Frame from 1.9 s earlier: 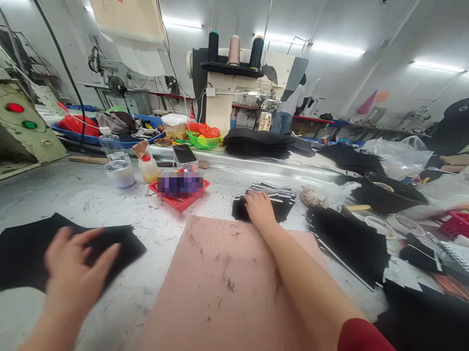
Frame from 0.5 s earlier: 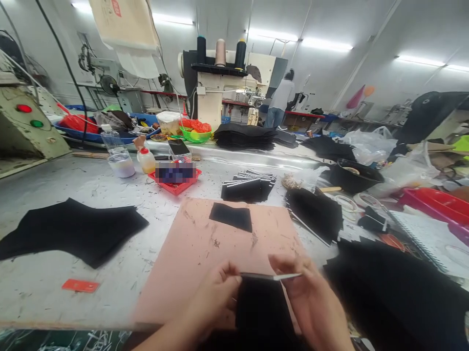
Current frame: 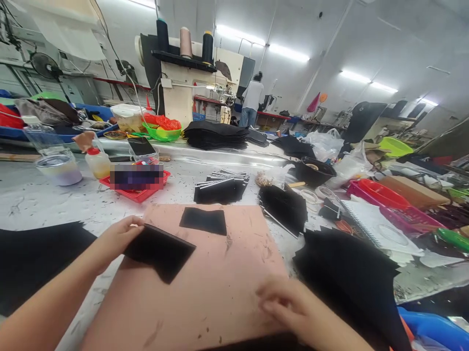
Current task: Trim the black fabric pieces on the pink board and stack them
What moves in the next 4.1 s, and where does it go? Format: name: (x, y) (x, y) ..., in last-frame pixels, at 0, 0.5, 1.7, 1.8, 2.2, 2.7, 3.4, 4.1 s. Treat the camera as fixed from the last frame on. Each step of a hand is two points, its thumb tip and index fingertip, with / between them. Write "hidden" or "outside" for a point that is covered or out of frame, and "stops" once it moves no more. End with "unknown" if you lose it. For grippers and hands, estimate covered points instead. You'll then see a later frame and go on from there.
small black fabric piece with taped edge: (161, 252) (160, 242) (162, 235) stops
small black fabric piece with taped edge: (204, 220) (195, 219) (231, 276) (232, 276) (239, 267) (217, 199) stops
small black fabric piece with taped edge: hidden hidden hidden hidden hidden hidden (246, 234) (248, 269)
left hand: (151, 228)/(146, 230) (148, 210)/(148, 208) (226, 252)/(229, 259) (226, 252)/(230, 259) (231, 239)/(228, 244) (205, 182)/(203, 185) (235, 251)/(233, 255) (235, 284)/(225, 287)
right hand: (261, 302)/(256, 310) (206, 215)/(200, 218) (234, 243)/(229, 252) (235, 244)/(229, 252) (256, 237)/(251, 246) (279, 275)/(285, 288) (257, 243)/(255, 249) (238, 287)/(230, 295)

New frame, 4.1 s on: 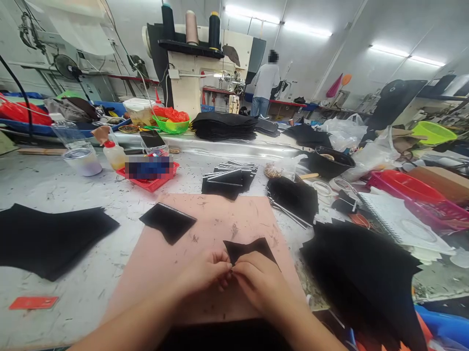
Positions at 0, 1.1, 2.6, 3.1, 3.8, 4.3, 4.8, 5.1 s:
small black fabric piece with taped edge: (251, 253) (255, 254) (252, 282) (249, 250) (245, 264) stops
large curved black fabric panel: hidden hidden (359, 267) (325, 288) (277, 319) (271, 337) stops
left hand: (237, 266)/(228, 269) (228, 266)/(226, 270) (223, 271)/(231, 266) (229, 247)/(234, 249) (217, 271)/(225, 270) (210, 325)/(233, 316) (217, 332)/(236, 309) (216, 333)/(236, 308)

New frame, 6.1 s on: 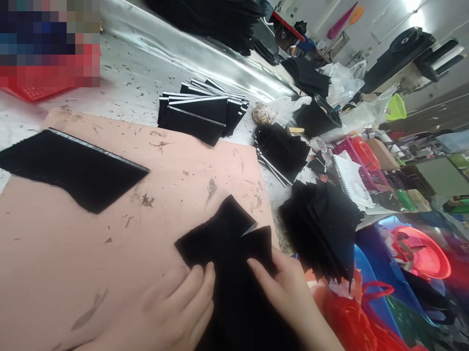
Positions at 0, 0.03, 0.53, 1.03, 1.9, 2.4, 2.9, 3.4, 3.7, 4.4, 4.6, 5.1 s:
small black fabric piece with taped edge: (77, 169) (77, 169) (77, 169) (77, 169) (77, 169) (122, 225) (164, 278) (179, 299) (179, 300) (178, 300) (175, 294) (170, 287)
small black fabric piece with taped edge: (215, 232) (214, 232) (212, 230) (214, 225) (210, 221) (210, 228) (171, 157) (140, 178) (153, 177) (159, 173) (158, 171) (164, 170)
large curved black fabric panel: (240, 292) (241, 292) (249, 279) (252, 283) (248, 291) (231, 284) (190, 208) (133, 251) (146, 245) (154, 236) (152, 226) (153, 228)
left hand: (208, 322)/(210, 300) (210, 320)/(211, 299) (224, 290)/(231, 267) (226, 279)/(233, 261) (234, 258)/(241, 248) unknown
right hand: (253, 260)/(248, 257) (252, 259)/(249, 258) (263, 239)/(270, 259) (262, 237)/(273, 254) (267, 270)/(278, 289) (266, 336)/(236, 304) (186, 223)/(190, 190) (136, 249)/(128, 220) (146, 245)/(144, 224) (155, 239)/(155, 218) (159, 239)/(154, 211) (185, 237)/(186, 222)

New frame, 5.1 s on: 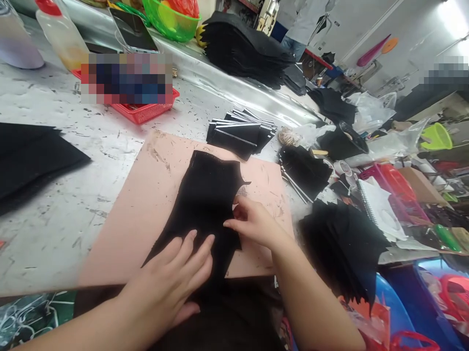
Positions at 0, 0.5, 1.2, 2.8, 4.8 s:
small black fabric piece with taped edge: (202, 267) (180, 255) (183, 251) (6, 209) hidden
small black fabric piece with taped edge: (231, 142) (231, 142) (231, 142) (218, 138) (162, 149)
large curved black fabric panel: (203, 213) (208, 209) (212, 209) outside hidden
left hand: (200, 304)/(212, 258) (214, 303)/(231, 262) (223, 300)/(240, 275) outside (202, 177)/(202, 158)
right hand: (225, 223)/(227, 212) (227, 225)/(228, 217) (223, 193)/(224, 198) (213, 143)/(210, 137) (299, 168)/(290, 165)

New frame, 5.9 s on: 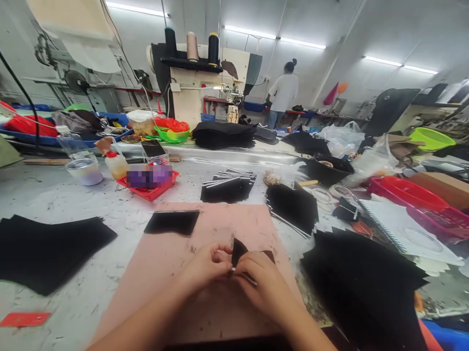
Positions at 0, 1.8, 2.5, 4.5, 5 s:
small black fabric piece with taped edge: (249, 256) (242, 256) (248, 212) stops
small black fabric piece with taped edge: hidden hidden (285, 206) (242, 265) (240, 267)
large curved black fabric panel: hidden hidden hidden (361, 276) (350, 273)
left hand: (230, 268)/(231, 254) (220, 233)/(219, 232) (233, 213)/(229, 205) unknown
right hand: (241, 275)/(235, 280) (297, 305)/(295, 307) (286, 205)/(279, 204) (300, 268)/(295, 266) (370, 247)/(356, 237)

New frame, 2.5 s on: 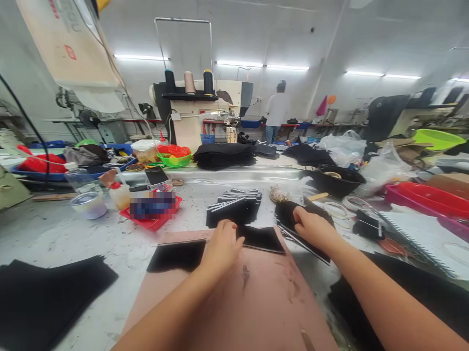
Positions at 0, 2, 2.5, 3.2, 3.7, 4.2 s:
small black fabric piece with taped edge: (302, 228) (263, 313) (261, 316) (259, 321) (257, 311) (257, 312)
large curved black fabric panel: hidden (424, 331) (402, 319) outside outside outside
right hand: (302, 228)/(294, 226) (337, 318)/(329, 311) (419, 280)/(396, 266) outside outside outside

